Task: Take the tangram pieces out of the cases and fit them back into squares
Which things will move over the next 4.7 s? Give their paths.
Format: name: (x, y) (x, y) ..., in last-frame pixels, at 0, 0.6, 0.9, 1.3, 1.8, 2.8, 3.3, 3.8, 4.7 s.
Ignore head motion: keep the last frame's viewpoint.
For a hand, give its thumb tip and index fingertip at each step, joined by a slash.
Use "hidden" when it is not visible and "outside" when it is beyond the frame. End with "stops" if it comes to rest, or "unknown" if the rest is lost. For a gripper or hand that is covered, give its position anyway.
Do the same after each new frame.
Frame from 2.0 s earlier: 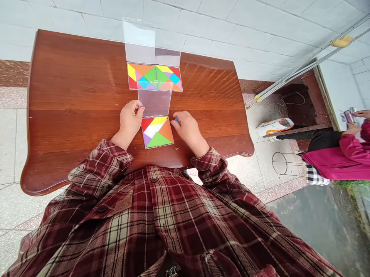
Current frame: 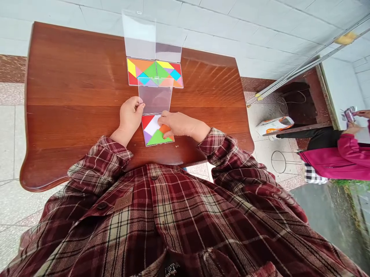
large orange triangle piece: (166, 131) (172, 132) (172, 131) (189, 114) (187, 117) stops
large green triangle piece: (157, 138) (157, 138) (157, 138) (157, 138) (157, 138) (185, 117) (192, 116) (193, 112) (193, 112)
small purple triangle piece: (147, 137) (147, 137) (147, 137) (147, 137) (147, 137) (147, 137) (147, 137) (149, 135) (192, 120)
right hand: (166, 137)/(161, 129) (172, 130)/(166, 130) (175, 126)/(170, 129) (190, 113)/(194, 113) (189, 118)/(189, 114) (185, 115)/(190, 120) (191, 117)/(192, 113) (147, 141)/(150, 132) (192, 117)/(195, 120)

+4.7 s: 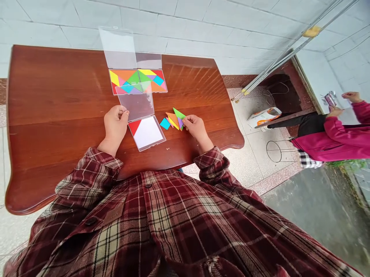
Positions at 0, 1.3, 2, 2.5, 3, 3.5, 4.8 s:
red triangle piece: (134, 127) (136, 129) (157, 117) (183, 115) stops
right hand: (181, 119)/(185, 122) (142, 127)/(144, 126) (159, 118)/(160, 121) (182, 116)/(184, 116) (184, 118)/(184, 115) (187, 114)/(186, 113) (161, 128)/(156, 122)

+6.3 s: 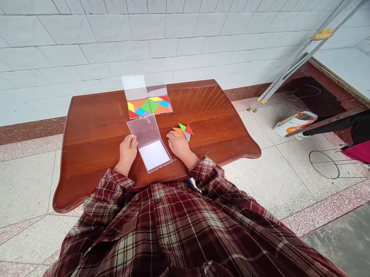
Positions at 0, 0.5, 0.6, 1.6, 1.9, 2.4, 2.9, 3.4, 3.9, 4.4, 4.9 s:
large green triangle piece: (183, 128) (183, 128) (184, 130) (192, 137) (196, 141) (194, 130) (177, 138) (159, 148) (153, 148) stops
right hand: (170, 139)/(165, 136) (187, 131)/(183, 129) (185, 129)/(184, 125) (190, 138)/(186, 132) (190, 136)/(190, 135) (192, 124)/(197, 123) (179, 130)/(182, 126) (165, 142)/(169, 141) (162, 143)/(161, 142) (162, 145)/(159, 141) (158, 153)/(156, 147)

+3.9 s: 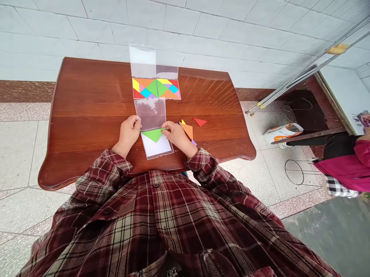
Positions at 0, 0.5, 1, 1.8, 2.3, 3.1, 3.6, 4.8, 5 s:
large orange triangle piece: (188, 131) (188, 131) (188, 131) (188, 131) (188, 128) (172, 130) (149, 144) stops
right hand: (163, 131)/(162, 129) (162, 133)/(160, 129) (157, 140)/(156, 134) (194, 131)/(195, 125) (186, 132)/(189, 128) (175, 126)/(179, 127) (155, 140)/(156, 140) (209, 123)/(207, 124) (191, 132)/(191, 131)

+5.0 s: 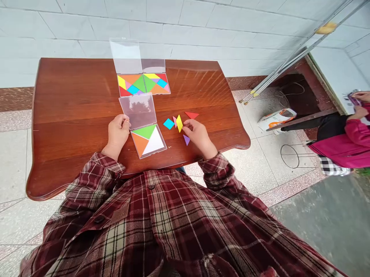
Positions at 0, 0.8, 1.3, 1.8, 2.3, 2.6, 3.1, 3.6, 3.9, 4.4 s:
red triangle piece: (191, 115) (191, 115) (191, 115) (191, 115) (195, 117) (175, 120) (159, 147) (162, 146) (162, 147) (159, 147)
right hand: (184, 128)/(184, 126) (149, 147)/(149, 147) (166, 133)/(164, 136) (192, 120)/(191, 113) (193, 122)/(196, 118) (180, 124)/(177, 125) (162, 143)/(161, 148) (163, 141)/(158, 144) (164, 142)/(160, 147) (161, 146)/(160, 147)

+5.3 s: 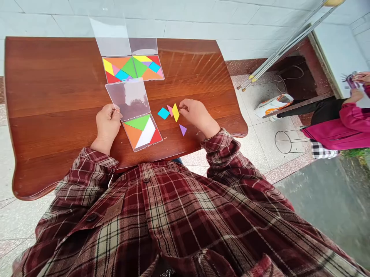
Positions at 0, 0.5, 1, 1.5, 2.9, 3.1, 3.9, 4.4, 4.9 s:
yellow parallelogram piece: (176, 112) (175, 112) (177, 113) (161, 121) (142, 146) stops
right hand: (181, 112)/(178, 110) (174, 116)/(176, 111) (178, 118)/(181, 113) (165, 128)/(164, 120) (149, 140)/(150, 145) (148, 140)/(149, 144) (145, 139)/(148, 144) (153, 136)/(148, 136) (150, 141)/(146, 141)

